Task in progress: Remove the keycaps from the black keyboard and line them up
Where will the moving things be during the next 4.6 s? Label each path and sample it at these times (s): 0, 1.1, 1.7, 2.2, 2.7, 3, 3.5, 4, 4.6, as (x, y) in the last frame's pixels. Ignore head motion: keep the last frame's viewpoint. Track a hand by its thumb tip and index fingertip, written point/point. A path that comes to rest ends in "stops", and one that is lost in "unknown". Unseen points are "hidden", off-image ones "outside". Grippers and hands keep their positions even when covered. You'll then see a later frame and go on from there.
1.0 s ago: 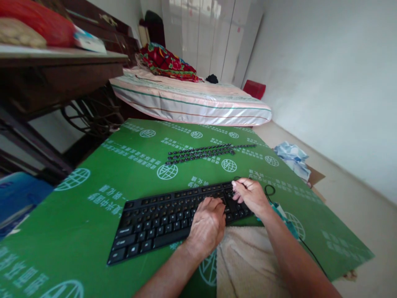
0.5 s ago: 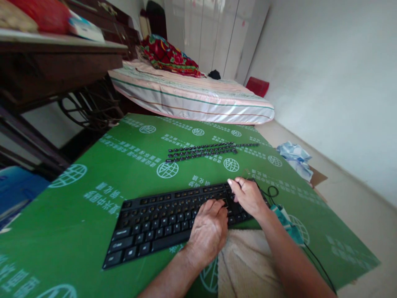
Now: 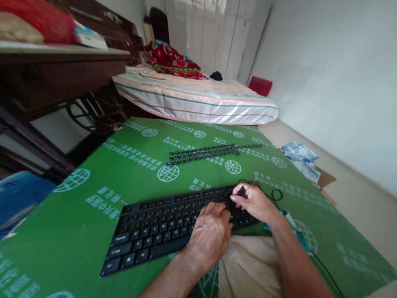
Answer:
keycap puller with black handle: (242, 191) (238, 191) (237, 189) (240, 190) (248, 188) (247, 190) (256, 189) (233, 189) (232, 186)
black keycap: hidden hidden hidden hidden hidden (231, 199) (226, 194) stops
left hand: (228, 225)/(230, 223) (228, 208)/(234, 195) (228, 207)/(233, 194) (228, 204)/(235, 196) (230, 205)/(237, 197) (228, 204)/(233, 199) (226, 197)/(226, 192) stops
right hand: (232, 198)/(234, 199) (229, 192)/(229, 197) (228, 188)/(229, 196) (231, 189)/(230, 198) (236, 186)/(237, 199) (236, 188)/(236, 200) (248, 182)/(242, 187) (227, 193)/(225, 194) (224, 195)/(223, 196)

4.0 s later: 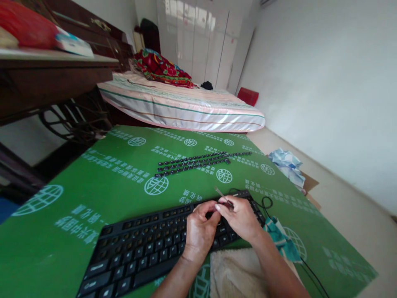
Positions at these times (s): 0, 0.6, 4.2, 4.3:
keycap puller with black handle: (226, 200) (224, 197) (237, 151) (246, 150)
black keycap: (218, 206) (216, 205) (232, 154) (230, 158)
right hand: (219, 205)/(217, 207) (217, 207)/(216, 208) (233, 156)/(233, 157) (241, 148)/(239, 156)

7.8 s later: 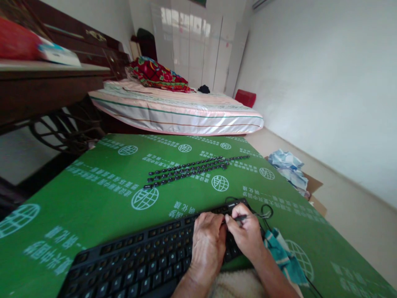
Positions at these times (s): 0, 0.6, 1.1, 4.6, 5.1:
keycap puller with black handle: (242, 218) (247, 217) (232, 226) (239, 158) (255, 188)
black keycap: hidden (222, 218) (217, 218) (231, 161) hidden
left hand: (220, 224)/(226, 227) (220, 222)/(223, 216) (221, 221)/(218, 216) unknown
right hand: (229, 217)/(235, 225) (239, 213)/(237, 215) (225, 224)/(216, 223) (233, 161)/(234, 161) (241, 185)/(247, 198)

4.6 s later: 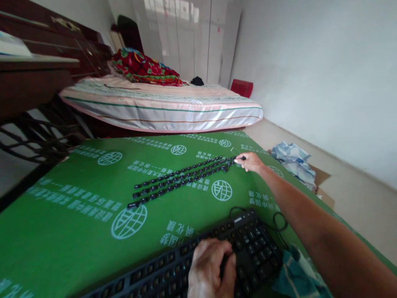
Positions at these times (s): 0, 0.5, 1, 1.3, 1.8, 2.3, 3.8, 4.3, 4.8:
keycap puller with black handle: (242, 158) (269, 202) (250, 234) (247, 234) (247, 235) (255, 235) (263, 251) stops
right hand: (235, 162)/(236, 162) (251, 199)/(259, 213) (232, 235)/(248, 250) (229, 237)/(244, 251) (233, 237)/(240, 246) (239, 233)/(245, 247) (247, 251)/(242, 247) (247, 257)/(242, 250) (246, 255)/(243, 252)

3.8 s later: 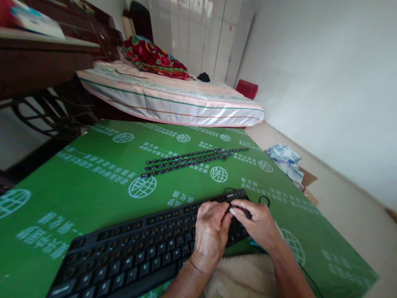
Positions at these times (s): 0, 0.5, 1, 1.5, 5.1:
keycap puller with black handle: (245, 212) (245, 212) (246, 212) (252, 195) (237, 149)
black keycap: (230, 208) (230, 211) (230, 211) (240, 196) (232, 153)
right hand: (234, 211)/(229, 210) (232, 215)/(230, 212) (232, 214)/(230, 212) (240, 199)/(239, 198) (233, 153)/(235, 157)

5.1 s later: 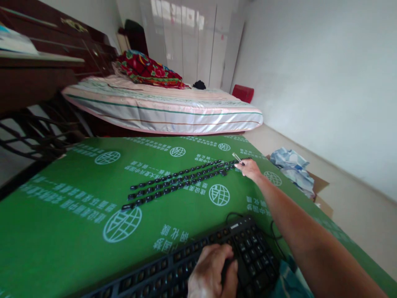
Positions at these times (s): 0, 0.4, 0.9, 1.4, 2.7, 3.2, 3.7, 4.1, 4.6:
keycap puller with black handle: (240, 161) (269, 161) (281, 226) (265, 236) (259, 237) (260, 233) (266, 237) (267, 239) (272, 240)
left hand: (231, 262)/(233, 254) (230, 261)/(236, 254) (229, 258)/(235, 249) (229, 259)/(236, 250) (231, 258)/(237, 249) (233, 259)/(238, 249) (240, 266)/(245, 249) (246, 251)/(246, 250) (245, 252)/(247, 248)
right hand: (236, 165)/(238, 170) (257, 165)/(256, 175) (260, 234)/(259, 236) (247, 242)/(251, 254) (248, 240)/(251, 250) (248, 239)/(251, 238) (252, 239)/(256, 240) (254, 240)/(259, 243) (254, 235)/(263, 242)

